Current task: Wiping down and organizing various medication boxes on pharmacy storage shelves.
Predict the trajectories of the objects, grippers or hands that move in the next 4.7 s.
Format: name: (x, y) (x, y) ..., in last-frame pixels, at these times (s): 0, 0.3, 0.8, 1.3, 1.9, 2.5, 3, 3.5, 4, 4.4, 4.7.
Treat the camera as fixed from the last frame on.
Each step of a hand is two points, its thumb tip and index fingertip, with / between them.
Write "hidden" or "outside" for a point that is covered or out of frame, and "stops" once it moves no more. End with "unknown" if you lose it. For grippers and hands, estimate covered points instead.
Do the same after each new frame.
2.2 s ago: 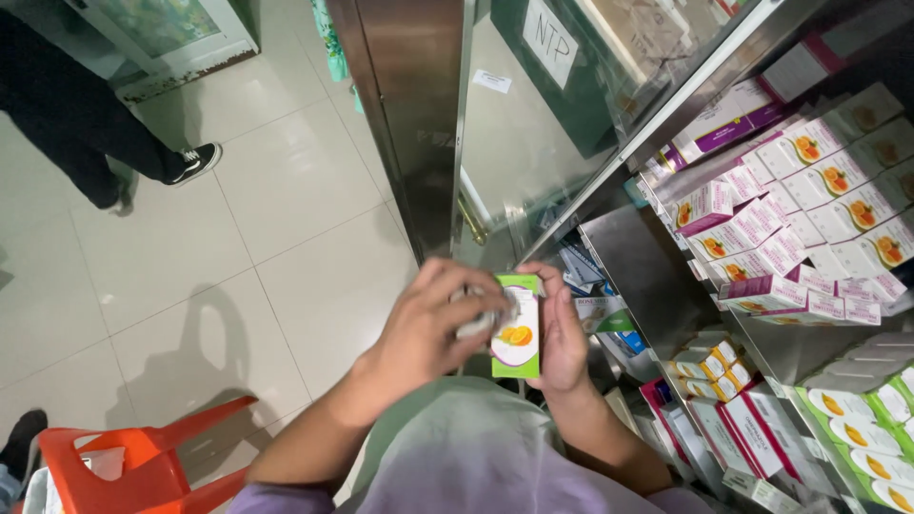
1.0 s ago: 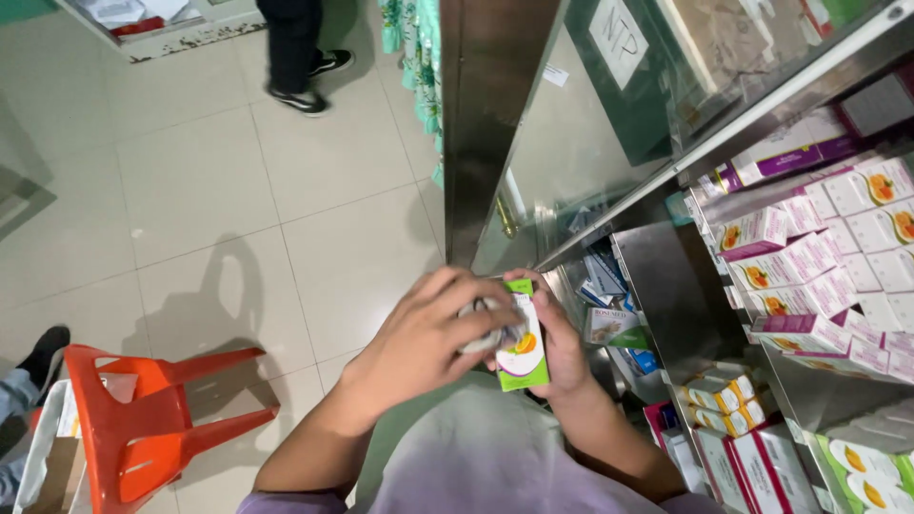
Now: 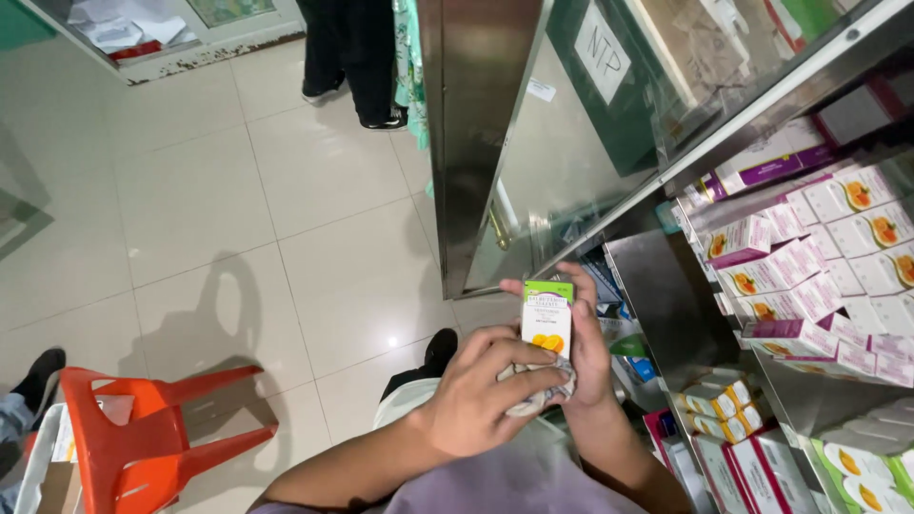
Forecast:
green and white medicine box: (546, 328) (539, 343) (533, 355) (540, 352) (599, 357) (680, 444) (676, 446) (673, 448) (610, 345) (581, 332) (575, 311)
crumpled grey-white cloth: (537, 385) (547, 358) (533, 338) (541, 339) (601, 401) (646, 493) (715, 508) (691, 447) (614, 379) (548, 307) (563, 339)
left hand: (549, 401)/(562, 381) (553, 373)/(566, 346) (542, 353)/(552, 327) (539, 361)/(556, 325) (592, 413)/(625, 399) (640, 510)/(672, 506) (707, 512)/outside (682, 459)/(728, 449) (637, 390)/(646, 381) (568, 313)/(579, 294) (574, 355)/(590, 334)
right hand: (575, 308)/(562, 264) (586, 319)/(532, 290) (582, 317)/(532, 292) (585, 314)/(527, 284) (654, 351)/(593, 311) (752, 465)/(694, 392) (609, 464)/(664, 427) (632, 421)/(671, 398) (570, 345)/(600, 308) (549, 330)/(576, 291) (552, 324)/(563, 275)

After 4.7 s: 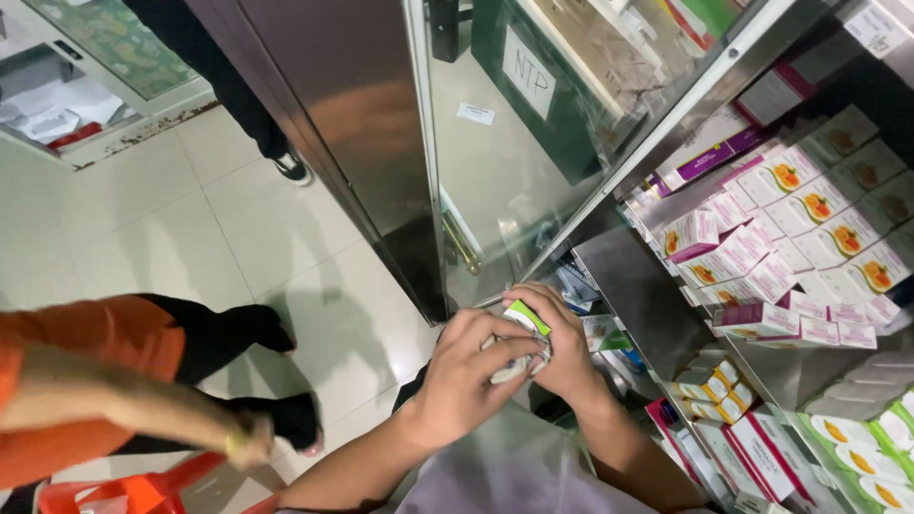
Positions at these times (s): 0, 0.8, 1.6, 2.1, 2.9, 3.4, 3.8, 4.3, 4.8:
green and white medicine box: (527, 327) (538, 339) (554, 347) (543, 353) (540, 353) (530, 361) (535, 349) stops
crumpled grey-white cloth: (514, 358) (514, 368) (527, 370) (509, 355) (518, 379) (502, 381) (516, 385) (510, 382) (496, 372)
left hand: (529, 372)/(537, 349) (528, 380)/(540, 357) (547, 381)/(554, 364) (520, 370)/(534, 349) (544, 393)/(541, 365) (517, 391)/(526, 374) (536, 398)/(540, 375) (518, 387)/(531, 370) (506, 375)/(520, 362)
right hand: (508, 343)/(508, 294) (509, 358)/(514, 309) (513, 361)/(532, 317) (518, 372)/(523, 315) (511, 379)/(517, 325) (512, 381)/(504, 330) (514, 374)/(508, 322) (526, 371)/(515, 319) (508, 379)/(513, 319)

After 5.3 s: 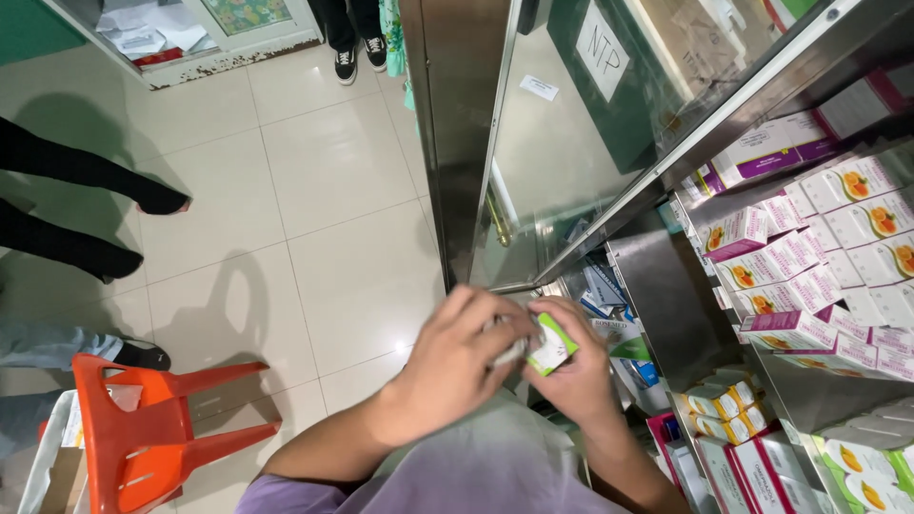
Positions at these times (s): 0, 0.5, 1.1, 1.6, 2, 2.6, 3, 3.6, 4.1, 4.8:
green and white medicine box: (548, 344) (547, 360) (558, 332) (570, 336) (558, 335) (564, 364) (568, 348) (584, 374) (559, 377) (552, 349)
crumpled grey-white cloth: (510, 344) (515, 346) (555, 364) (545, 372) (554, 369) (543, 371) (557, 392) (559, 420) (548, 391) (545, 416)
left hand: (519, 355)/(530, 333) (537, 355)/(541, 331) (583, 372)/(576, 348) (570, 379)/(573, 352) (576, 378)/(578, 358) (567, 382)/(576, 361) (588, 425)/(590, 387) (583, 446)/(594, 424) (558, 396)/(579, 376) (543, 416)/(574, 413)
right hand: (523, 361)/(533, 305) (513, 351)/(528, 304) (527, 348)/(546, 300) (538, 346)/(556, 292) (524, 358)/(544, 304) (603, 314)/(536, 296) (600, 317)/(559, 296) (609, 342)/(574, 314) (590, 333)/(552, 312) (584, 307)/(548, 292)

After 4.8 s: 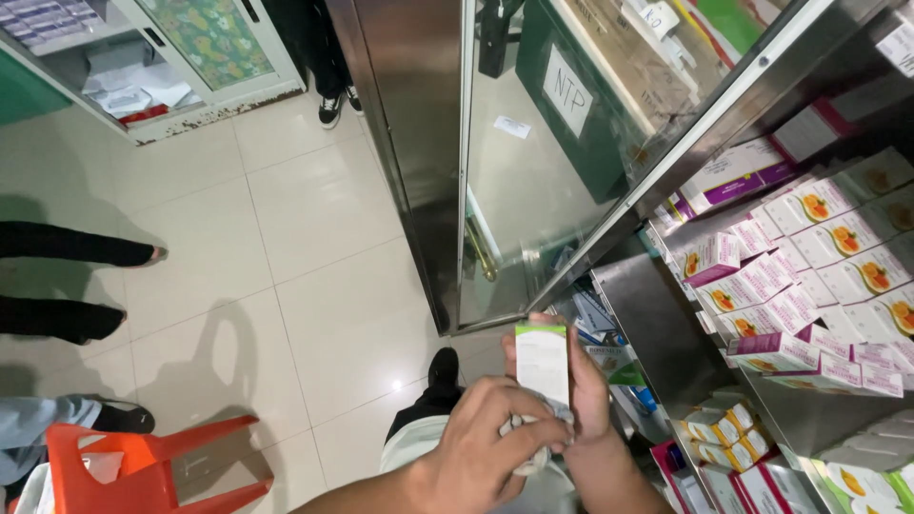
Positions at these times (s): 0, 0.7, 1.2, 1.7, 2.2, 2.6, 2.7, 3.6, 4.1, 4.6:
green and white medicine box: (543, 374) (555, 379) (540, 339) (511, 336) (506, 358) (536, 360) (540, 362) (694, 493) outside outside
crumpled grey-white cloth: (537, 443) (539, 427) (531, 406) (514, 407) (512, 426) (528, 428) (531, 421) outside outside outside
left hand: (535, 443)/(565, 439) (543, 441)/(569, 423) (529, 420)/(558, 392) (512, 414)/(538, 386) (514, 440)/(538, 415) (534, 433)/(554, 415) (537, 430)/(559, 413) outside outside outside
right hand: (571, 332)/(535, 319) (585, 343)/(550, 327) (569, 312)/(535, 286) (539, 309)/(504, 279) (532, 324)/(505, 303) (565, 335)/(532, 306) (576, 338)/(545, 308) (764, 508)/(716, 427) outside/(754, 496) outside

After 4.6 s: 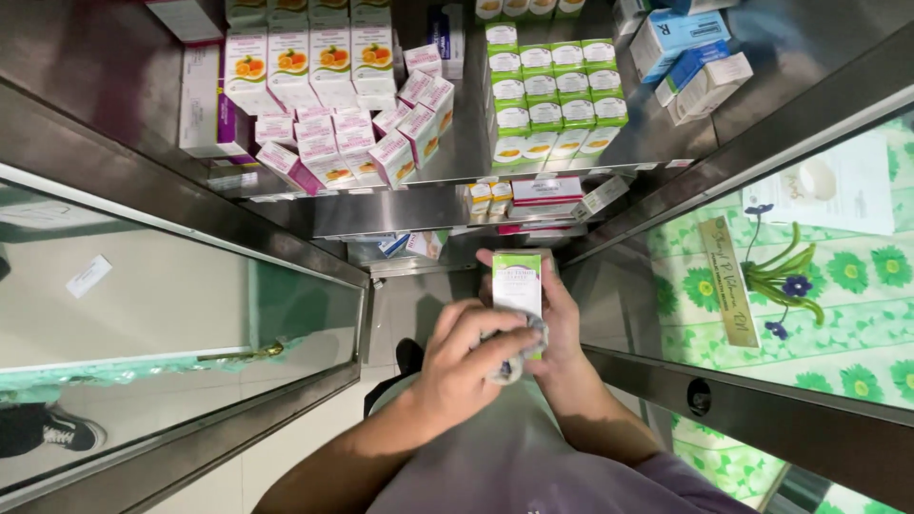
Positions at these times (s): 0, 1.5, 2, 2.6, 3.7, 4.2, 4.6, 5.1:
green and white medicine box: (517, 296) (552, 145) (552, 141) (555, 123) stops
crumpled grey-white cloth: (514, 351) (532, 171) (530, 173) (520, 169) (515, 180) (197, 80) outside outside
left hand: (518, 342)/(540, 331) (545, 163)/(539, 136) (544, 167)/(533, 135) (536, 166)/(527, 150) (524, 174)/(520, 164) (173, 92)/(143, 26) outside outside
right hand: (555, 263)/(490, 251) (556, 150)/(574, 132) (559, 147)/(582, 129) (546, 140)/(589, 142) (538, 157)/(578, 155) (382, 28)/(387, 0) outside outside

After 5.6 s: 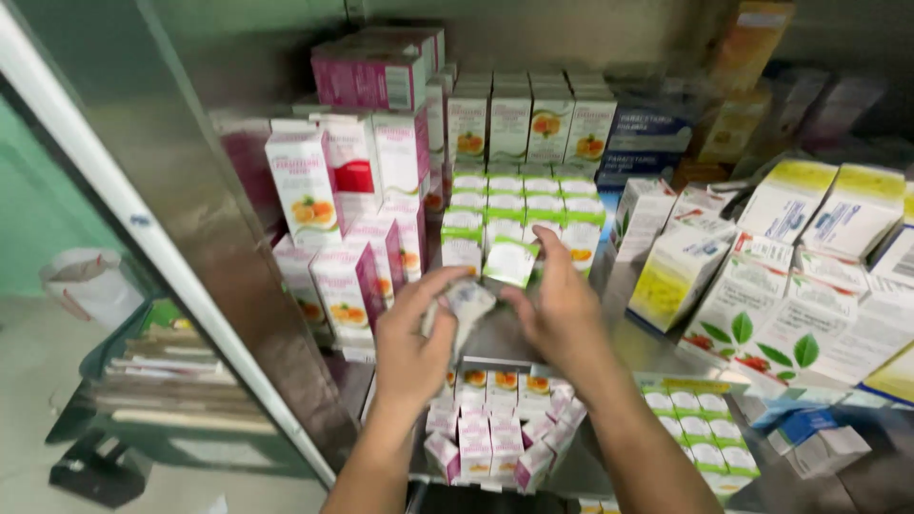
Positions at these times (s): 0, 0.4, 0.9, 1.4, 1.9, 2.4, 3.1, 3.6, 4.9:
crumpled grey-white cloth: (460, 310) (504, 457) outside outside outside outside outside outside outside
green and white medicine box: (510, 266) (652, 468) outside outside outside outside outside outside outside
left hand: (444, 308)/(465, 270) (490, 410)/(486, 355) outside outside outside outside outside outside outside
right hand: (504, 292)/(537, 231) (666, 487)/(665, 413) outside outside outside outside outside outside outside

